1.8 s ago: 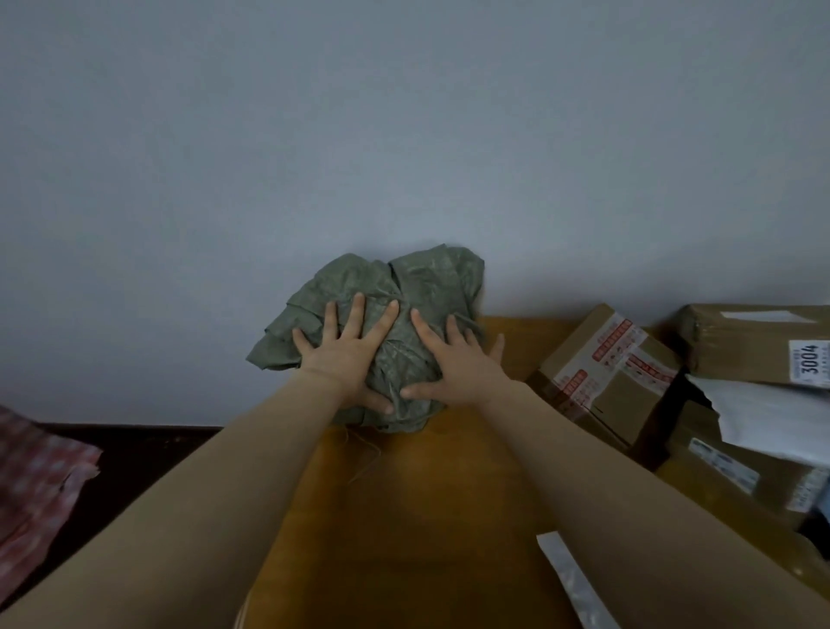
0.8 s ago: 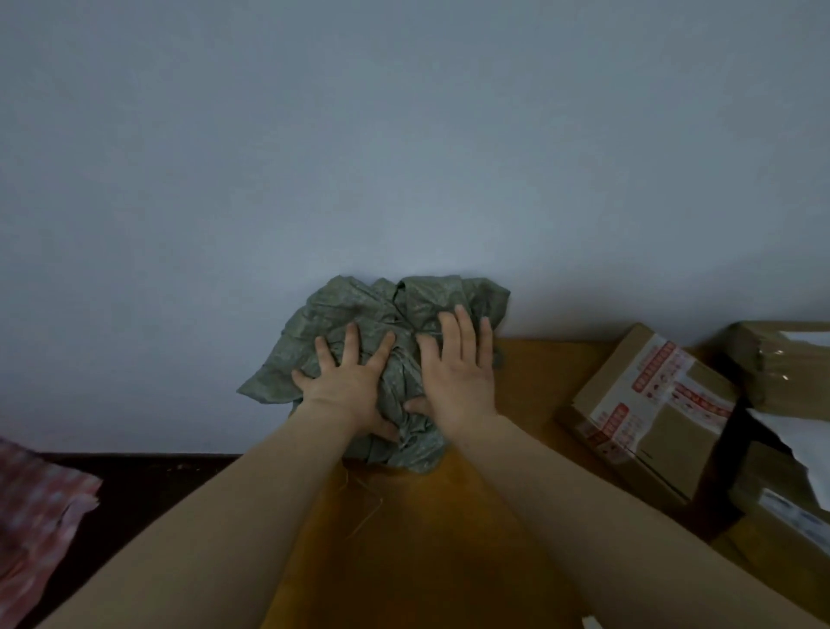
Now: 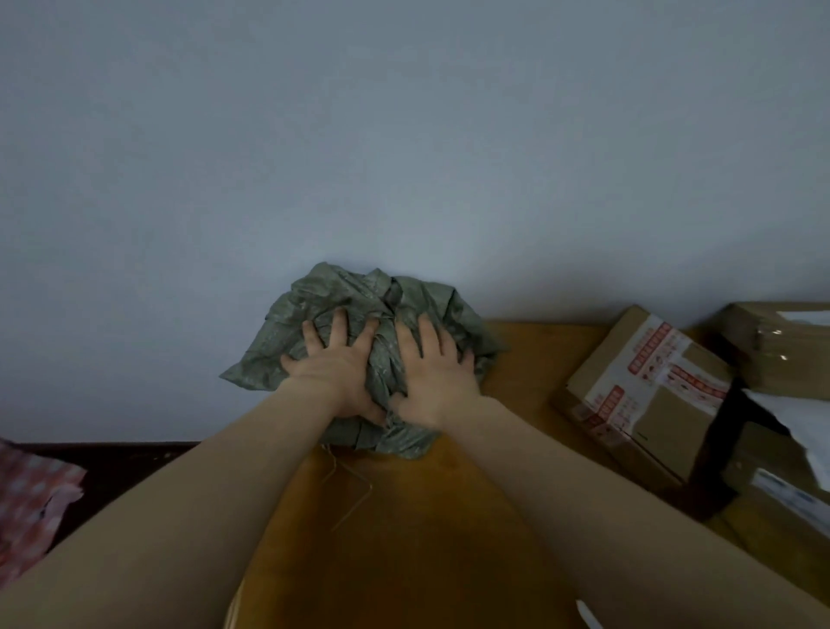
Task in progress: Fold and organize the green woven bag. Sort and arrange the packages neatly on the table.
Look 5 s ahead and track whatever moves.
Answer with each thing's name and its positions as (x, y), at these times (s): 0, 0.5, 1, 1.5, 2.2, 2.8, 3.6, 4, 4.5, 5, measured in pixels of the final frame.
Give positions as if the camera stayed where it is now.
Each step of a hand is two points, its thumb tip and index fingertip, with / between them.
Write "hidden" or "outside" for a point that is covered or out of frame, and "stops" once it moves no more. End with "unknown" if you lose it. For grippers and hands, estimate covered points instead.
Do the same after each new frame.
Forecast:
green woven bag: (363, 357) (366, 332) (373, 337) (370, 333) (381, 329) stops
small box with yellow tape: (778, 545) (778, 545) (778, 545) (778, 545) (749, 531) (486, 552) (414, 557) stops
left hand: (390, 422)/(374, 314) (398, 424)/(373, 305) (456, 431)/(422, 312) (471, 480)/(456, 368) outside outside unknown
right hand: (383, 396)/(397, 317) (402, 407)/(418, 346) (541, 494)/(574, 401) (564, 544)/(599, 439) outside outside outside outside outside outside

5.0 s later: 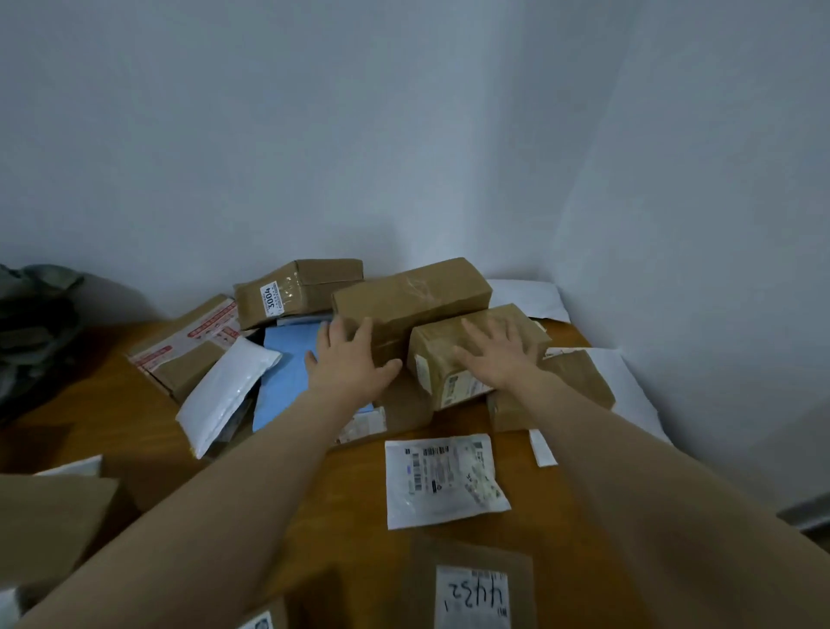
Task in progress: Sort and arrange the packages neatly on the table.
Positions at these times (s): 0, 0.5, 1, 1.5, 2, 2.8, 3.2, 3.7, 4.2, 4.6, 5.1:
square cardboard box with 3004 sticker: (298, 291) (298, 291) (298, 291) (311, 312) (352, 307) (299, 332) (320, 316) stops
blue padded mailer: (288, 374) (288, 374) (288, 374) (236, 386) (247, 359) stops
long plain taped cardboard box: (411, 303) (425, 320) (349, 480) (351, 493) stops
narrow box with blue and green marked label: (473, 353) (478, 382) (493, 431) stops
narrow box with blue-cornered label: hidden hidden (444, 308) (411, 275) (411, 275) (451, 305) (490, 329) (490, 329) (487, 323) (490, 319) (450, 278)
small white bubble mailer: (529, 298) (529, 298) (529, 298) (529, 298) (529, 298) (529, 298) (529, 298) (512, 298) (521, 316) (539, 334) (537, 328)
large white padded mailer: hidden (492, 316) (492, 316) (492, 316) (492, 316) (492, 316) (451, 303) (479, 292) (479, 292) (479, 292) (513, 351)
left hand: (399, 357)/(367, 313) (427, 346)/(400, 266) (359, 417)/(345, 377) (273, 409)/(262, 383) (335, 336)/(315, 310) (293, 316)/(271, 300) (376, 309)/(355, 289) (452, 283)/(435, 305) (461, 284)/(444, 295) (474, 343)/(491, 303) (445, 293)/(421, 266)
right hand: (453, 346)/(463, 319) (474, 328)/(483, 336) (436, 327)/(424, 321) (315, 326)/(324, 339) (357, 336)/(366, 315) (369, 305)/(375, 299) (446, 282)/(454, 293) (512, 295)/(519, 289) (516, 311)/(516, 307) (521, 307)/(514, 294) (500, 320)/(487, 316)

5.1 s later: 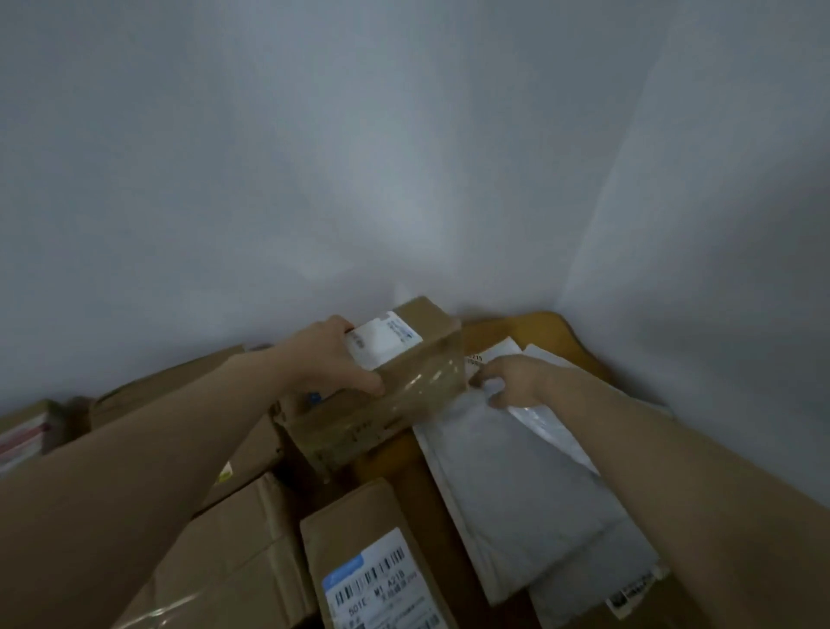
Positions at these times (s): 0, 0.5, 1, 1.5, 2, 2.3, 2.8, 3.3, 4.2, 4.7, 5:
square cardboard box with 3004 sticker: (182, 409) (182, 409) (182, 409) (182, 409) (182, 409) (182, 409) (182, 409) (182, 409) (203, 427) (382, 379) (408, 373)
narrow box with blue and green marked label: (372, 560) (372, 560) (372, 560) (372, 560) (406, 627) (395, 442) (453, 327) (512, 340) (539, 335) stops
narrow box with blue-cornered label: (376, 383) (393, 372) (488, 342) (618, 336) (635, 347) (635, 347) (635, 347) (599, 313) (599, 305) stops
wide creased cardboard box with side label: (220, 564) (220, 564) (220, 564) (220, 564) (220, 564) (220, 564) (220, 564) (220, 564) (220, 564) (220, 564) (253, 548)
small white bubble mailer: (558, 409) (567, 446) (585, 430) (585, 430) (575, 434) (566, 431) (549, 477) stops
large white padded mailer: (512, 480) (522, 521) (493, 577) stops
left hand: (384, 389)/(354, 330) (411, 406)/(361, 365) (474, 319)/(493, 312) (445, 407)/(413, 405) (460, 546)/(358, 469) (458, 399)/(359, 312) (507, 319)/(429, 242) (523, 353)/(492, 341) (150, 463)/(79, 474) (303, 434)/(303, 437) (206, 559)/(172, 499)
right hand: (493, 404)/(474, 393) (477, 384)/(489, 374) (466, 315)/(479, 323) (589, 334)/(623, 293) (540, 439)/(530, 388) (516, 421)/(520, 404) (531, 401)/(527, 401) (584, 372)/(598, 331) (284, 430)/(304, 397) (421, 388)/(458, 352) (254, 602)/(254, 464)

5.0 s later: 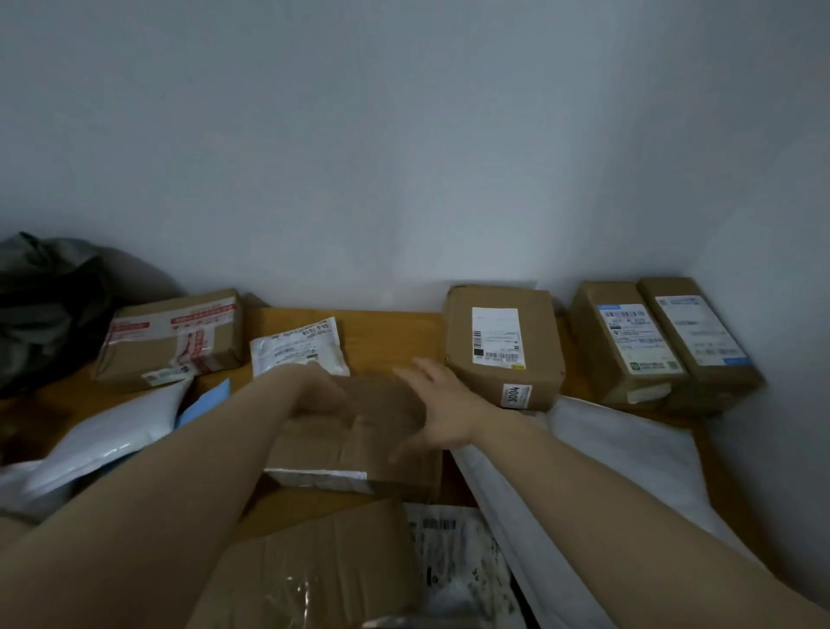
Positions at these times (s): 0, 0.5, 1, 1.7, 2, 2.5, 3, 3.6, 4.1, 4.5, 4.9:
cardboard box with red and white tape: (171, 337) (171, 337) (171, 337) (191, 342) (196, 339) (255, 296) (253, 325) (352, 337) stops
blue padded mailer: (201, 405) (201, 405) (201, 405) (201, 405) (201, 405) (201, 405) (201, 405) (201, 405) (20, 526) (47, 408) (107, 501)
wide creased cardboard box with side label: (357, 437) (340, 395) (420, 324) (428, 325) stops
small white printed plastic pouch: (298, 350) (298, 350) (298, 350) (298, 350) (298, 350) (298, 350) (285, 424) stops
left hand: (357, 417)/(326, 376) (273, 318)/(278, 326) (383, 359)/(400, 347) (164, 348)/(83, 364) (115, 356)/(102, 364) (180, 296)/(161, 306) (214, 316)/(201, 331) (266, 343)/(265, 351) (146, 464)/(152, 404) (68, 416)/(64, 393) (41, 436)/outside
right hand: (392, 450)/(394, 366) (376, 435)/(380, 345) (409, 347)/(407, 320) (252, 349)/(243, 321) (229, 360)/(218, 316) (268, 302)/(288, 294) (319, 390)/(322, 397) (334, 390)/(331, 356) (197, 484)/(177, 397) (171, 547)/(177, 421) (131, 530)/(172, 424)

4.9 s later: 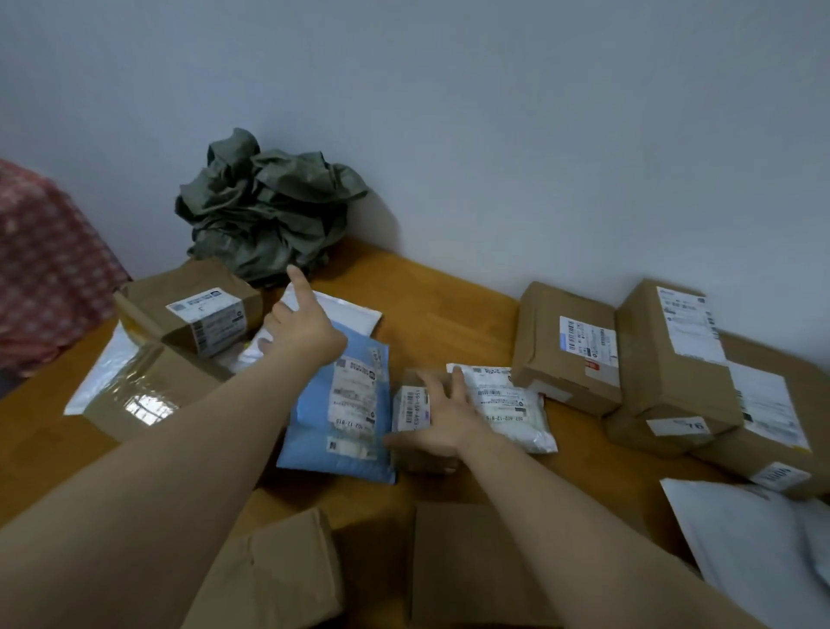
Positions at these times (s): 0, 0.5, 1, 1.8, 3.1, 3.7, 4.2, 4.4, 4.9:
long cardboard box with label at one end: (266, 573) (266, 573) (266, 573) (266, 573) (266, 573) (266, 573) (266, 573) (266, 573) outside
cardboard box marked 4432: hidden outside outside outside (466, 282) (460, 287) (471, 295) (477, 290) (470, 289)
long plain taped cardboard box: (486, 564) (486, 564) (511, 502) (560, 511) stops
tiny flat cardboard box: (421, 421) (439, 408) (441, 416) stops
left hand: (333, 335)/(285, 272) (483, 483)/(460, 384) (542, 565)/(509, 434) outside (468, 289)/(487, 242) (467, 289)/(450, 282) (451, 295)/(453, 287) (443, 298)/(451, 308) outside/(257, 499)
right hand: (385, 446)/(416, 364) (484, 403)/(509, 367) (659, 466)/(665, 470) outside (515, 303)/(541, 272) (496, 296)/(521, 257) (516, 310)/(537, 287) (479, 345)/(492, 310) outside/(310, 489)

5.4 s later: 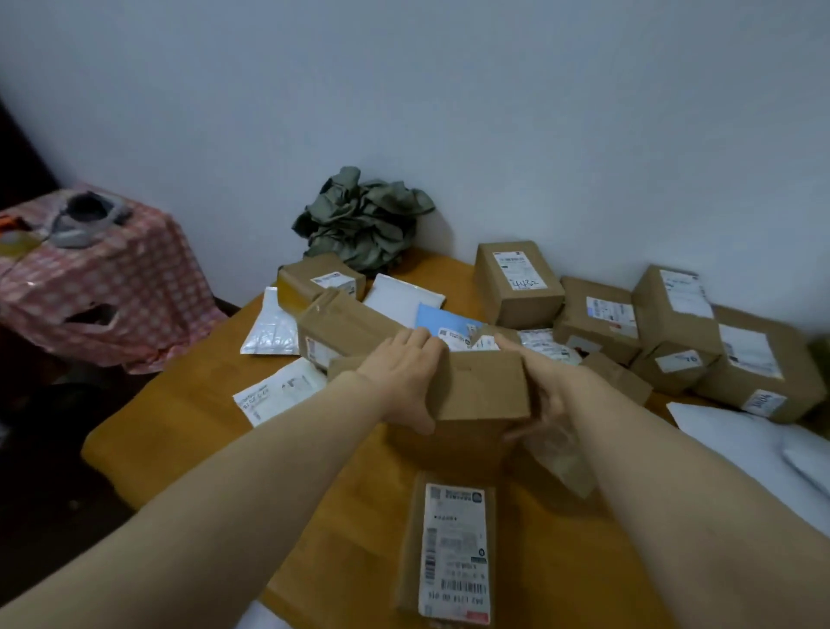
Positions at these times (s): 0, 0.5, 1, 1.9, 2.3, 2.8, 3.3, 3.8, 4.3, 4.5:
small white padded mailer with yellow mark: (399, 300) (399, 300) (399, 300) (387, 322) (394, 335) (390, 302) (371, 316) stops
small box with yellow tape: (320, 281) (320, 281) (320, 281) (316, 310) (325, 272) (313, 265) (300, 259) (308, 266) (300, 270) (300, 270)
long cardboard box with label at one end: (447, 386) (477, 271) (438, 260) stops
glossy white bubble mailer: (271, 326) (271, 326) (271, 326) (271, 326) (271, 326) (271, 326) (299, 362) (276, 347) (242, 336) (234, 345)
left hand: (436, 422)/(444, 343) (420, 225)/(401, 238) (417, 248)/(415, 255) (324, 300)/(324, 268) (339, 284)/(332, 234) (315, 264)/(302, 248) (307, 332)/(257, 304) (255, 310)/(247, 305) (260, 357)/(268, 344) (305, 362)/(289, 372)
right hand: (488, 334)/(483, 378) (511, 254)/(518, 266) (434, 249)/(444, 267) (380, 318)/(390, 313) (375, 349)/(384, 312) (396, 267)/(394, 267) (334, 294)/(314, 274) (317, 306)/(307, 301) (311, 366)/(329, 366) (328, 369)/(351, 366)

